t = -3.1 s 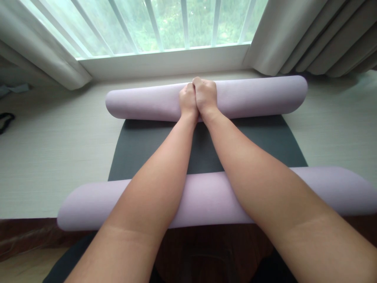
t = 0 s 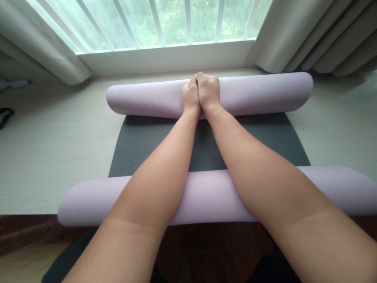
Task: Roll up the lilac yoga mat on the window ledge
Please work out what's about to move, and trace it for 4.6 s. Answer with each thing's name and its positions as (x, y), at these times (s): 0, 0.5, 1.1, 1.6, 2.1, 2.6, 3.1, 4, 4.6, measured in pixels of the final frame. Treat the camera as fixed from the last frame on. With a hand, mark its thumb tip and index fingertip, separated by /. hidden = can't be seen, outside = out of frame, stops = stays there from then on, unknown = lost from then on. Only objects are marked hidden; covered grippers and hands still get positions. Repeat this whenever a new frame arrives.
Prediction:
left hand: (195, 76)/(200, 83) (196, 76)/(199, 82) (194, 77)/(200, 84) (198, 75)/(200, 84) (192, 82)/(199, 88) (191, 86)/(196, 95) (192, 103)/(197, 111) (197, 119)/(202, 128) (195, 109)/(199, 118)
right hand: (196, 72)/(194, 86) (196, 73)/(196, 86) (196, 73)/(196, 85) (198, 73)/(196, 87) (191, 70)/(195, 88) (191, 85)/(195, 97) (194, 101)/(198, 110) (199, 117)/(202, 129) (196, 107)/(198, 118)

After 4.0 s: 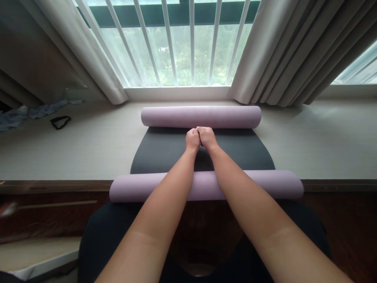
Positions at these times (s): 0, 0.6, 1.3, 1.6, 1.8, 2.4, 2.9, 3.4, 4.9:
left hand: (196, 130)/(199, 135) (195, 123)/(197, 129) (194, 120)/(197, 125) (193, 121)/(196, 126) (193, 122)/(196, 127) (193, 124)/(196, 130) (193, 122)/(196, 127) (194, 118)/(197, 123) (194, 118)/(197, 123)
right hand: (197, 128)/(199, 136) (195, 122)/(197, 129) (195, 117)/(196, 123) (194, 117)/(196, 124) (194, 118)/(196, 125) (194, 120)/(197, 128) (194, 120)/(197, 126) (194, 115)/(197, 123) (194, 117)/(196, 123)

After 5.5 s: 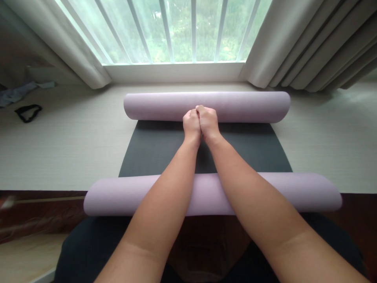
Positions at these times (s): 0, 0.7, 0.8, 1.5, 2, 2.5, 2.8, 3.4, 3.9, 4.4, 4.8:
lilac and grey yoga mat: (205, 155) (205, 155) (205, 155) (205, 155) (205, 155) (205, 155) (205, 154) (207, 155) (210, 155) (214, 155) (212, 158)
left hand: (196, 107)/(200, 115) (196, 107)/(199, 115) (196, 107)/(199, 115) (196, 108)/(199, 115) (196, 107)/(199, 115) (196, 107)/(199, 115) (196, 107)/(198, 114) (193, 112)/(195, 126) (198, 216)/(194, 172) (203, 211)/(195, 173) (204, 207)/(195, 171)
right hand: (196, 105)/(199, 115) (197, 107)/(199, 115) (197, 107)/(199, 115) (197, 106)/(198, 115) (197, 105)/(198, 114) (197, 106)/(199, 115) (196, 106)/(198, 115) (191, 108)/(193, 120) (187, 113)/(189, 124) (185, 114)/(186, 125) (177, 158)/(181, 156)

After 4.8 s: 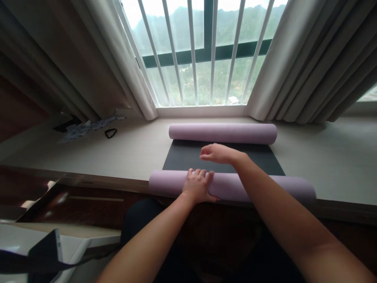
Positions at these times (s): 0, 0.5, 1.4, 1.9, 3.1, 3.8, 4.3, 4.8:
lilac and grey yoga mat: (224, 164) (218, 162) (214, 163) (213, 163) (215, 158) stops
left hand: (218, 201)/(212, 173) (218, 199)/(213, 173) (218, 197)/(215, 176) (217, 196)/(213, 176) (215, 193)/(211, 169) (207, 192)/(212, 168) stops
right hand: (201, 159)/(203, 159) (220, 196)/(215, 174) (215, 198)/(216, 181) (214, 197)/(214, 179) (215, 194)/(215, 167) (221, 198)/(213, 167) (223, 192)/(215, 168) (223, 193)/(215, 166)

